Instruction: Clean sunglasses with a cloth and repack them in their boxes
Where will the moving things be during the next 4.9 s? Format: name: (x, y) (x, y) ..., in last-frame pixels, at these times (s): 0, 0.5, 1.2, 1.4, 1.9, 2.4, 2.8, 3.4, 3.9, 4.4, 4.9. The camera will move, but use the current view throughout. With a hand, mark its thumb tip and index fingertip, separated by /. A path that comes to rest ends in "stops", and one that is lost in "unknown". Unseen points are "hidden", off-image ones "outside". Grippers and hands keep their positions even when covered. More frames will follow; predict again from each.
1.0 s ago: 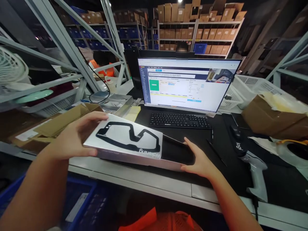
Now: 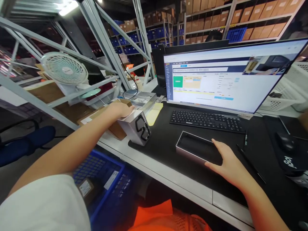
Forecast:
silver inner box tray: (198, 151) (198, 151) (196, 144) (196, 144) (198, 144) (194, 139) (196, 138) (193, 137) stops
black zippered glasses case: (199, 148) (199, 148) (194, 142) (196, 142) (184, 138) (151, 141) (174, 154) stops
small white wipe packet: hidden hidden hidden hidden (203, 143) (203, 143) (203, 143) (203, 143) (215, 146) (229, 148) (244, 151)
left hand: (139, 106)/(130, 110) (143, 121)/(137, 113) (210, 168)/(215, 156) (217, 162)/(215, 152) (183, 147)/(184, 120) (145, 118)/(157, 115) (166, 155)/(184, 143) (175, 148)/(188, 141) (179, 144)/(187, 138) (181, 142)/(187, 137) (181, 139)/(188, 135)
right hand: (208, 160)/(212, 140) (207, 160)/(210, 142) (208, 161)/(223, 132) (207, 161)/(224, 132) (205, 164)/(220, 134) (208, 158)/(211, 136) (212, 155)/(209, 144) (213, 147)/(209, 141) (199, 147)/(197, 138) (199, 146)/(197, 144) (239, 148)/(239, 146)

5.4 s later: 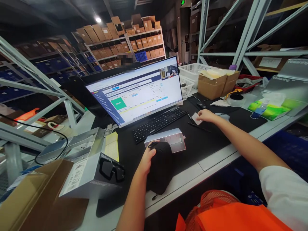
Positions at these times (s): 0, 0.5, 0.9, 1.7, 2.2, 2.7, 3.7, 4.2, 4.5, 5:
silver inner box tray: (166, 141) (165, 137) (161, 133) stops
black zippered glasses case: (160, 168) (161, 167) (165, 168) (172, 155) (164, 155) (165, 152) (171, 152) (176, 143) (171, 148) (175, 149)
left hand: (156, 148)/(158, 141) (157, 150)/(156, 140) (172, 164)/(163, 146) (165, 159)/(162, 148) (158, 152)/(155, 165) (155, 147)/(153, 158) (162, 153)/(159, 158) (161, 150)/(156, 159) (165, 154)/(160, 161) (171, 154)/(174, 156)
right hand: (197, 118)/(199, 118) (179, 133)/(175, 126) (174, 132)/(172, 120) (181, 148)/(183, 145) (168, 165)/(159, 146) (172, 162)/(165, 142) (159, 146)/(165, 146) (190, 126)/(187, 130) (183, 134)/(182, 139) (182, 145)/(180, 146)

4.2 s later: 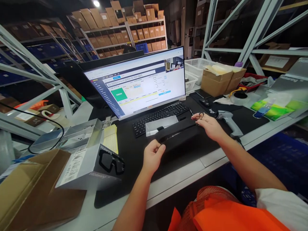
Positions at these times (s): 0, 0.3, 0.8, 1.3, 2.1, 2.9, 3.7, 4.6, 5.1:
black zippered glasses case: (179, 138) (174, 142) (178, 144) (174, 145) (173, 142) (174, 141) (172, 141) (175, 140) (183, 143)
grey drawstring cloth pouch: hidden hidden (178, 143) (174, 143) (174, 139) (172, 139) (167, 145) (176, 134) (202, 104)
left hand: (164, 145)/(158, 153) (167, 148)/(163, 155) (173, 149)/(176, 151) (172, 150)/(170, 142) (174, 151)/(171, 141) (169, 150)/(167, 154) (162, 147)/(163, 144) (174, 149)/(175, 141) (180, 154)/(182, 143)
right hand: (195, 122)/(191, 125) (187, 129)/(185, 134) (185, 141)/(183, 141) (179, 145)/(179, 147) (177, 135)/(180, 140) (178, 131)/(182, 136) (181, 136)/(187, 139) (183, 123)/(184, 128) (208, 101)/(205, 108)

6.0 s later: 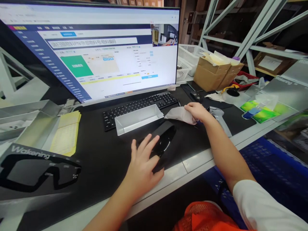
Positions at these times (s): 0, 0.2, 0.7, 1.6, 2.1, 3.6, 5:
black zippered glasses case: (162, 141) (162, 142) (162, 141) (157, 148) (157, 150) (145, 114) (142, 115)
small white wipe packet: hidden (190, 112) (195, 113) (162, 138) (165, 148) hidden hidden
grey drawstring cloth pouch: (181, 116) (180, 120) (180, 120) (180, 120) (180, 120) (180, 120) (174, 118)
left hand: (158, 164)/(157, 166) (162, 165)/(159, 167) (157, 162)/(155, 164) (159, 169)/(154, 167) (161, 172)/(155, 171) (130, 130)/(130, 120) (172, 140)/(179, 125)
right hand: (186, 106)/(186, 111) (191, 108)/(189, 107) (193, 106)/(192, 105) (165, 144)/(161, 138) (172, 138)/(166, 141) (184, 147)/(182, 147) (185, 104)/(185, 114)

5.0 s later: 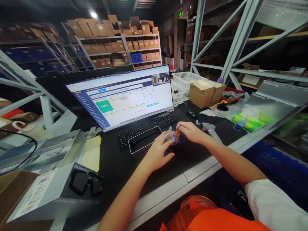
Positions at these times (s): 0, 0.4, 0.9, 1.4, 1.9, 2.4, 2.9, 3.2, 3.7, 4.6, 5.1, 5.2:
grey drawstring cloth pouch: (172, 135) (164, 142) (156, 157) (151, 150) (154, 155) (143, 155) (142, 150) (153, 124) (149, 134) (152, 132) (155, 131) (155, 131)
white protective lens sleeve: hidden hidden hidden hidden hidden hidden hidden hidden (180, 105) (156, 126) (148, 123) (146, 122)
left hand: (172, 153)/(176, 141) (153, 138)/(152, 129) (151, 150)/(153, 151) (144, 145)/(141, 149) (138, 143)/(131, 150) (136, 139)/(131, 147) (140, 138)/(137, 145) (146, 135)/(142, 128) (135, 138)/(137, 133) (150, 138)/(148, 123) (146, 137)/(137, 128) (143, 137)/(134, 128)
right hand: (177, 126)/(178, 133) (155, 115)/(159, 120) (155, 122)/(157, 126) (147, 146)/(139, 143) (151, 138)/(158, 139) (147, 129)/(153, 138) (141, 134)/(140, 141) (162, 106)/(158, 108) (192, 91)/(190, 91) (165, 103)/(161, 111) (162, 110)/(158, 111) (162, 111)/(158, 112)

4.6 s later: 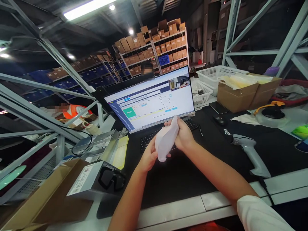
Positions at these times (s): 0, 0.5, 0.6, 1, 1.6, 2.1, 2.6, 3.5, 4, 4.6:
white protective lens sleeve: (166, 139) (160, 134) (158, 133) (157, 131) (161, 133) (163, 130) (160, 140) hidden hidden hidden
curved sunglasses lens with white wrap: hidden hidden hidden hidden hidden hidden (181, 110) (160, 138) (154, 136) (152, 136)
left hand: (157, 154)/(161, 133) (158, 148)/(151, 137) (156, 147)/(149, 136) (154, 148)/(149, 137) (154, 145)/(149, 132) (153, 142)/(151, 147) (146, 148)/(146, 150) (148, 146)/(147, 135) (151, 143)/(151, 142) (140, 144)/(140, 141)
right hand: (176, 115)/(173, 122) (173, 122)/(169, 123) (173, 123)/(169, 124) (171, 128)/(172, 132) (172, 128)/(171, 131) (172, 121)/(174, 125) (194, 102)/(195, 110) (167, 126)/(169, 131) (159, 138)/(165, 142) (168, 135)/(176, 138)

